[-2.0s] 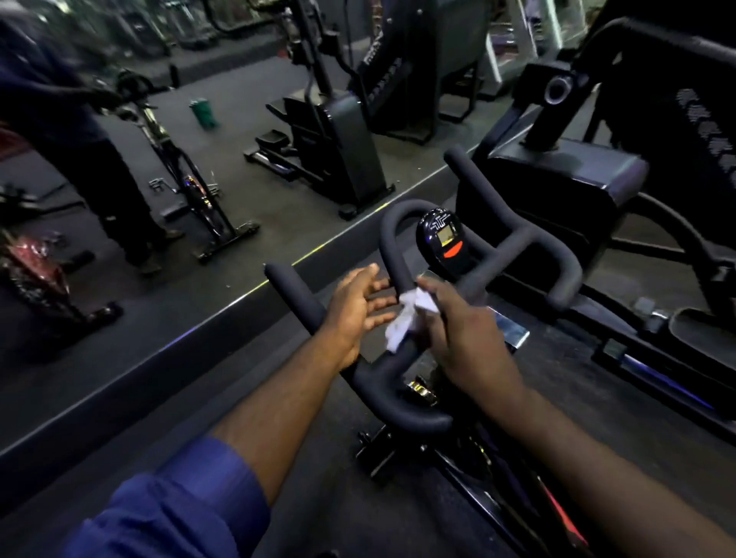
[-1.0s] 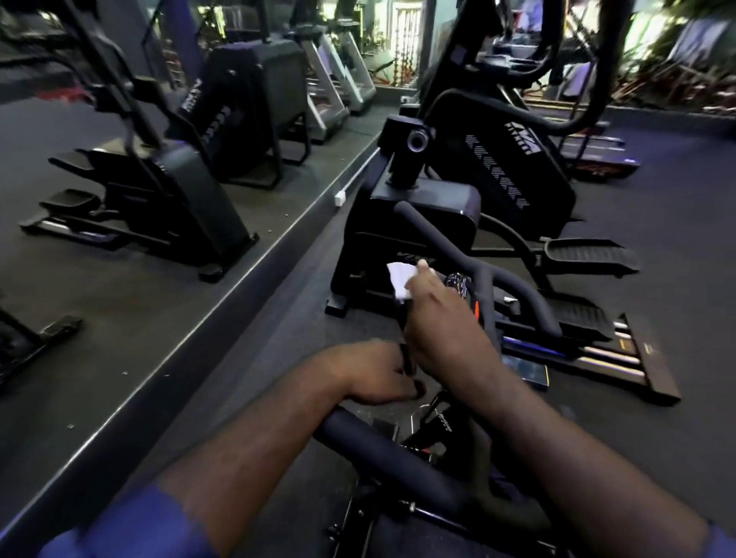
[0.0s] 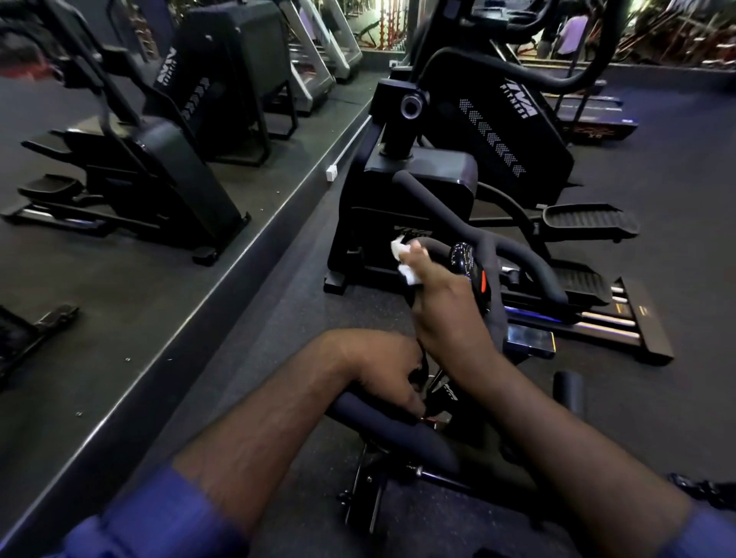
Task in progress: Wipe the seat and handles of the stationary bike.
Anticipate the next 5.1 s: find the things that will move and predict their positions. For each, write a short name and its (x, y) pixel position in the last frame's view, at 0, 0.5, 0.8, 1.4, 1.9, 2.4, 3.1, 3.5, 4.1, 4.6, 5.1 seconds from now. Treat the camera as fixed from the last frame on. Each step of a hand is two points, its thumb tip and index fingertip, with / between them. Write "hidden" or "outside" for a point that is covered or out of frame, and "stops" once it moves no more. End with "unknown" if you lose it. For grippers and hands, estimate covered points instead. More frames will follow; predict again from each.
white wipe: (405, 261) (426, 288) (428, 289) (497, 314) (513, 354) (513, 293) (509, 290) (525, 245) (473, 240) (479, 243) (469, 252)
left hand: (418, 403)/(400, 395) (378, 241)/(387, 263) (385, 228)/(407, 259) (418, 238)/(406, 268) (428, 237)/(410, 266) (427, 238)/(404, 264) (428, 238)/(412, 265) (428, 237)/(413, 268) (427, 238)/(408, 269) (425, 238)/(405, 265) (427, 238)/(413, 266)
right hand: (421, 289)/(402, 251) (439, 299)/(420, 271) (450, 322)/(424, 275) (528, 357)/(498, 312) (532, 374)/(501, 339) (522, 307)/(512, 290) (521, 314)/(504, 297) (520, 261)/(517, 244) (483, 256)/(473, 242) (491, 252)/(476, 243) (476, 249)/(472, 242)

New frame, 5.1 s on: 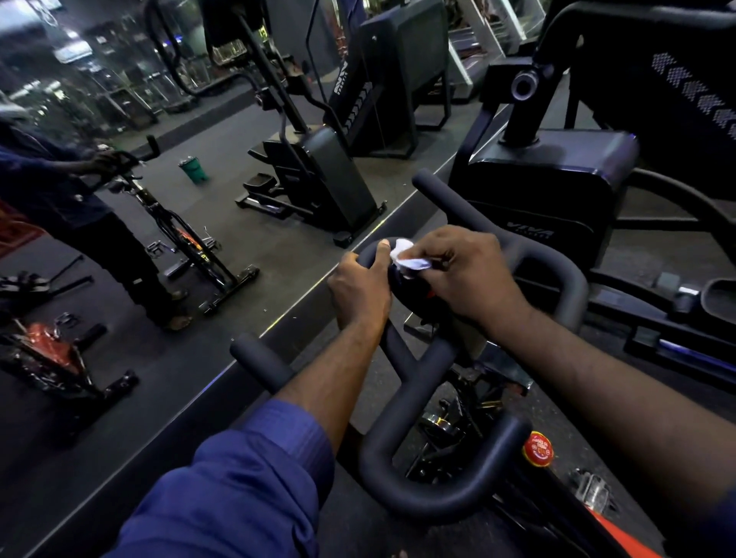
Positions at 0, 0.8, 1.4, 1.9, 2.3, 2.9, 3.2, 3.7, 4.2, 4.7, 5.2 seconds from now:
white wipe: (408, 255) (447, 251) (436, 284) (393, 266) (424, 275) (429, 261) (424, 259) (455, 283) (435, 310) (422, 312) (398, 267)
right hand: (416, 253)/(415, 246) (441, 264)/(445, 255) (429, 284)/(445, 285) (403, 281)/(394, 268) (434, 284)/(425, 269) (427, 269)/(421, 257) (426, 269)/(417, 252) (458, 278)/(447, 261) (453, 317)/(443, 303) (431, 330)/(420, 318) (418, 285)/(399, 272)

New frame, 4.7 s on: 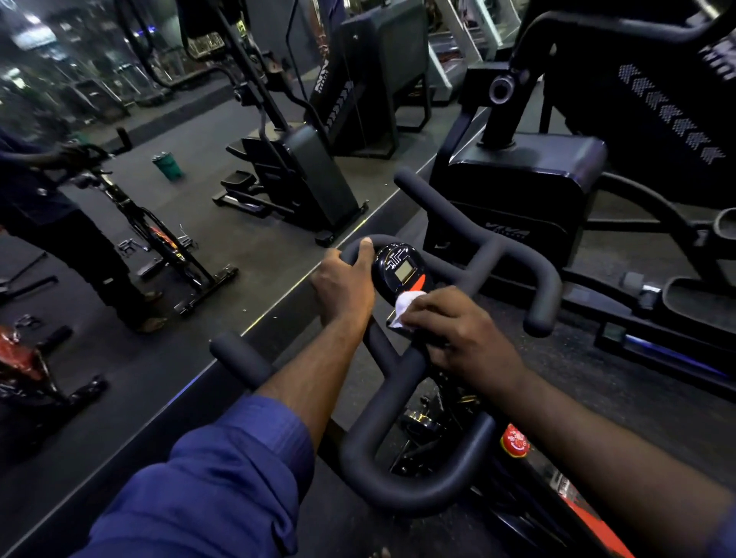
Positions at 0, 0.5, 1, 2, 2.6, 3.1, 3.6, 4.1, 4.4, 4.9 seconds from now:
white wipe: (406, 308) (382, 265) (443, 298) (427, 320) outside hidden hidden hidden hidden hidden
left hand: (365, 236)/(355, 259) (361, 236)/(355, 263) (344, 231)/(351, 255) (377, 307)/(372, 322) outside unknown
right hand: (415, 326)/(404, 314) (402, 282)/(383, 269) (446, 301)/(432, 281) (441, 341)/(426, 324) outside unknown

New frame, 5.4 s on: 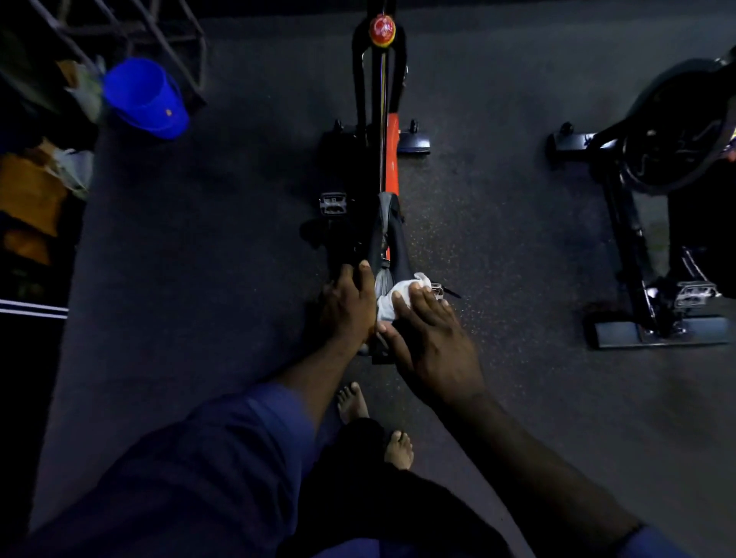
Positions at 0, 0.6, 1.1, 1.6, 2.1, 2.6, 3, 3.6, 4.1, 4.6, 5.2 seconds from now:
white wipe: (401, 297) (407, 293) (407, 277) (410, 290) (423, 299) (407, 270) (391, 211) (395, 216) (385, 189) (360, 197) (365, 222)
left hand: (363, 263)/(360, 280) (360, 258)/(357, 274) (362, 257)/(358, 272) (362, 256)/(357, 279) (362, 257)/(359, 276) (362, 258)/(361, 276) (361, 258)/(364, 281) (361, 257)/(364, 284) (347, 262)/(357, 268) (295, 253)/(331, 260) (297, 260)/(327, 271)
right hand: (386, 324)/(398, 297) (400, 325)/(397, 299) (399, 296)/(395, 274) (405, 312)/(402, 288) (418, 319)/(423, 298) (403, 278)/(411, 259) (389, 224)/(396, 206) (401, 219)/(396, 206) (375, 235)/(368, 200) (360, 237)/(362, 227) (346, 250)/(359, 249)

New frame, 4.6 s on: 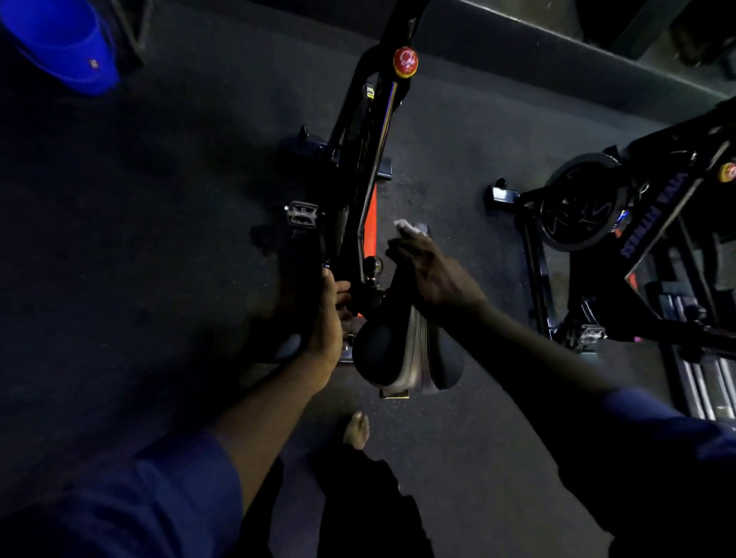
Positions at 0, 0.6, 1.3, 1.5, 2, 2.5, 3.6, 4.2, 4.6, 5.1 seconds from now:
white wipe: (406, 228) (405, 253) (374, 322) (383, 348) (390, 313) (425, 232) (432, 243) (424, 300) (411, 352) (453, 384)
left hand: (322, 275)/(349, 285) (324, 283)/(354, 299) (324, 290)/(350, 312) (329, 284)/(353, 307) (343, 276)/(366, 308) (387, 270)/(376, 282) (393, 271)/(384, 287) (393, 267)/(387, 290) (395, 266)/(382, 289) (433, 284)/(390, 285)
right hand: (405, 270)/(397, 257) (388, 281)/(387, 279) (377, 369)/(367, 329) (375, 400)/(367, 351) (376, 365)/(372, 324) (417, 268)/(423, 235) (418, 276)/(419, 250) (415, 336)/(428, 306) (416, 388)/(413, 365) (452, 384)/(436, 373)

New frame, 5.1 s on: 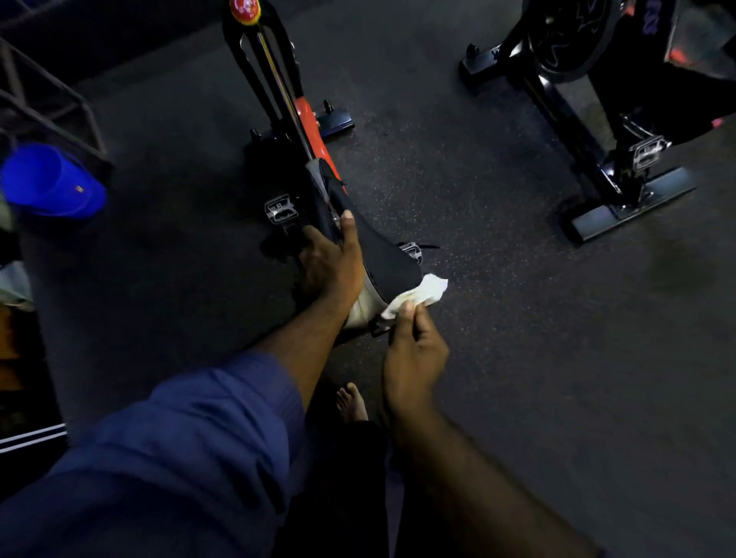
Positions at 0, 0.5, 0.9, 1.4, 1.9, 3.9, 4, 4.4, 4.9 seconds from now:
white wipe: (419, 296) (426, 259) (374, 226) (359, 206) (299, 173) hidden hidden hidden (321, 165)
left hand: (343, 213)/(319, 236) (341, 213)/(314, 234) (343, 217)/(307, 228) (342, 212)/(312, 236) (340, 216)/(317, 239) (315, 377)/(329, 348) (306, 355)/(322, 335) unknown
right hand: (412, 296)/(402, 293) (416, 251)/(425, 280) (388, 241)/(371, 237) (361, 211)/(346, 207) (314, 155)/(305, 166) unknown

